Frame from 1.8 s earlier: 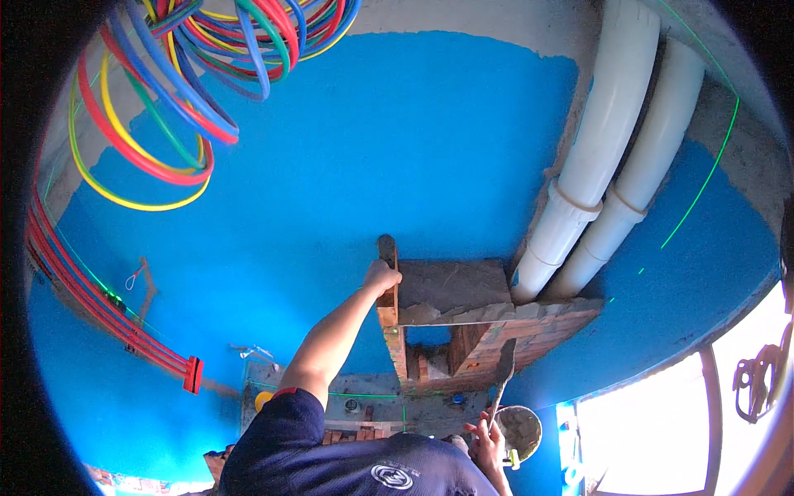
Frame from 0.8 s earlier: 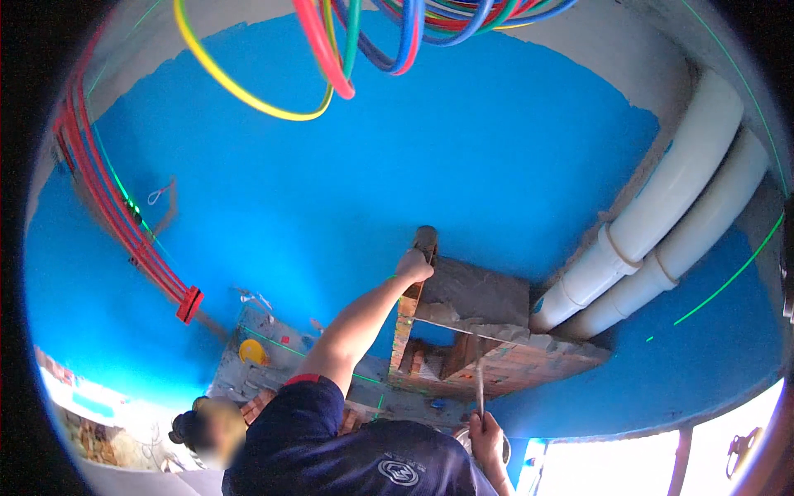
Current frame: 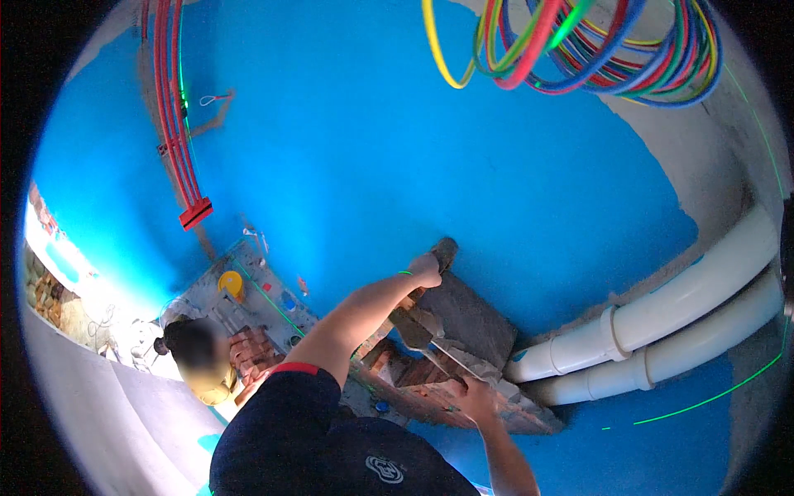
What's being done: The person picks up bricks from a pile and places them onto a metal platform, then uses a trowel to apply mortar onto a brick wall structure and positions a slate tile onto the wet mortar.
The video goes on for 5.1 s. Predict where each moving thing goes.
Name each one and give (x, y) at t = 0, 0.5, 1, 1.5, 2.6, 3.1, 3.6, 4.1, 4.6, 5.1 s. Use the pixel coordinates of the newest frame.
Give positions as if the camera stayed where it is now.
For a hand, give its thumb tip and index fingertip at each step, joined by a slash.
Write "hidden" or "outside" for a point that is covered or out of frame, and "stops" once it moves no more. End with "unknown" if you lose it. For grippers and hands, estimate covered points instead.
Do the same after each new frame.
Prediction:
metal bricklaying trowel: (426, 345) (425, 346) (422, 374) (487, 347) (498, 343) (535, 337) (415, 298) (410, 298) (416, 288) (426, 275)
left hand: (433, 277)/(426, 270) (436, 281)/(429, 266) (441, 299)/(429, 279) (421, 327)/(411, 314) (435, 345)/(435, 318) (378, 349)/(368, 317) (284, 351)/(271, 335) (294, 357)/(280, 345) (296, 366)/(282, 355) (284, 378)/(272, 369)
right hand: (450, 384)/(461, 382) (452, 384)/(465, 387) (448, 415)/(458, 415) (488, 398)/(479, 402) (504, 389)/(493, 394) (504, 398)/(490, 400) (398, 322)/(396, 331) (395, 299)/(396, 308) (398, 292)/(397, 300) (407, 278)/(407, 284)

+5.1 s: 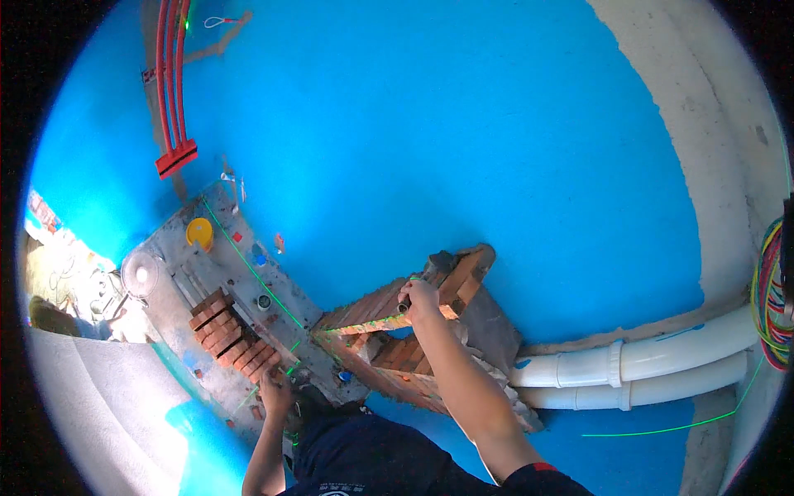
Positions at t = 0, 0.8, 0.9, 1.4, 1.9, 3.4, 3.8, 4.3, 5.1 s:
metal bricklaying trowel: (428, 275) (423, 278) (428, 279) (439, 289) (493, 330) (486, 354) (482, 329) (544, 344) (475, 282)
left hand: (285, 378)/(274, 368) (289, 382)/(278, 376) (290, 383)/(281, 377) (286, 384)/(275, 377) (286, 362)/(280, 354) (435, 301)/(438, 266) (371, 233)/(357, 210) (316, 258)/(305, 245) (293, 262)/(288, 261)
right hand: (409, 279)/(409, 284) (408, 282)/(408, 293) (414, 282)/(412, 292) (429, 297)/(424, 308) (465, 375)/(459, 382) (450, 394)/(445, 404) (458, 378)/(450, 385) (492, 381)/(485, 387) (467, 325)/(468, 337)

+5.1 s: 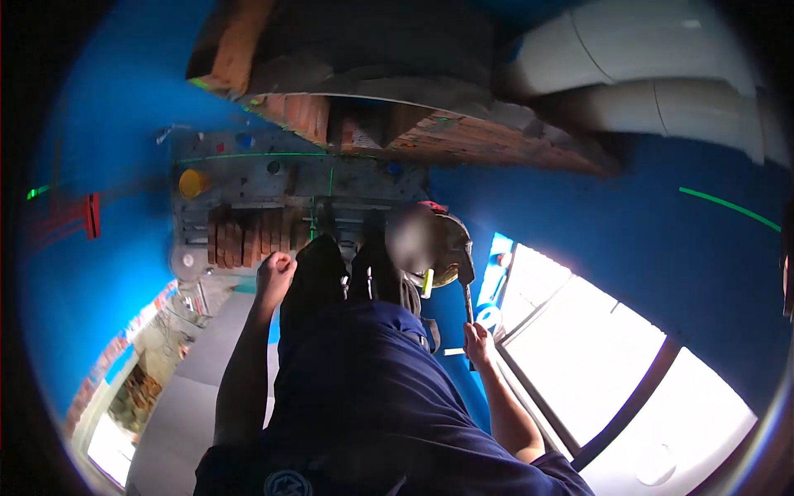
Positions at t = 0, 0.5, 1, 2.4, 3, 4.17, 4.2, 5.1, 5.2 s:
metal bricklaying trowel: (466, 283) (454, 272) (559, 368) (587, 219) (547, 232) (506, 247) (507, 247) (571, 238) (563, 291)
left hand: (286, 268)/(280, 266) (271, 331)/(266, 329) (410, 326)/(406, 322) (526, 283)/(527, 258) (510, 303)/(516, 278) (520, 298)/(524, 273) (520, 298)/(524, 272) (476, 310)/(482, 285) (452, 313)/(454, 286)
right hand: (460, 326)/(461, 338) (426, 301)/(431, 308) (532, 398)/(534, 404) (631, 293)/(638, 271) (600, 245)/(597, 236) (587, 253)/(582, 247) (587, 254)/(584, 250) (564, 327)/(568, 322) (523, 359)/(525, 358)

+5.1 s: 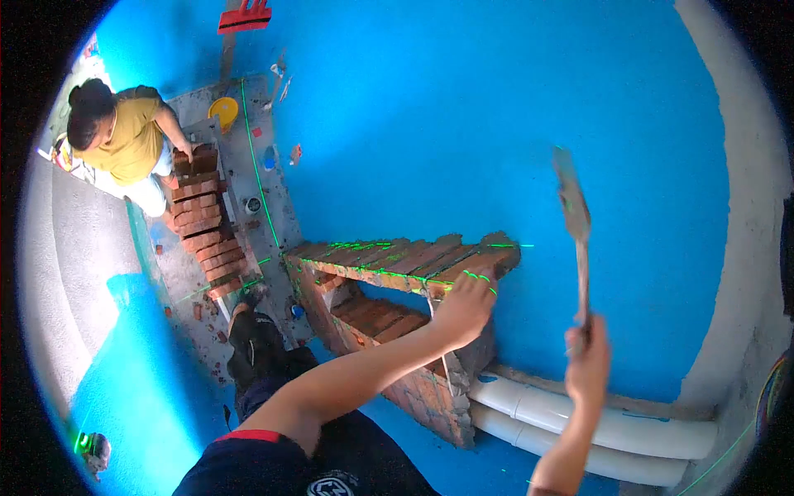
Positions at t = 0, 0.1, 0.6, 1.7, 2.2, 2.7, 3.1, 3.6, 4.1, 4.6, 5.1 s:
metal bricklaying trowel: (581, 238) (570, 291) (484, 322) (510, 336) (461, 376) (460, 270) (474, 263) (477, 255) (464, 264) (471, 247) (490, 257)
left hand: (482, 309)/(489, 284) (458, 312)/(461, 285) (455, 300)/(453, 283) (466, 319)/(467, 292) (462, 262)/(471, 250) (514, 197)/(519, 196) (518, 196)/(519, 191) (520, 197)/(526, 193) (511, 201)/(520, 195) (357, 202)/(347, 180) (272, 252)/(263, 251)
right hand: (570, 329)/(575, 323) (529, 360)/(531, 359) (479, 350)/(473, 360) (483, 372)/(471, 382) (460, 407)/(468, 407) (476, 328)/(483, 328) (490, 317)/(496, 322) (497, 312)/(502, 318) (485, 315)/(493, 316) (484, 303)/(491, 305) (496, 314)/(500, 319)

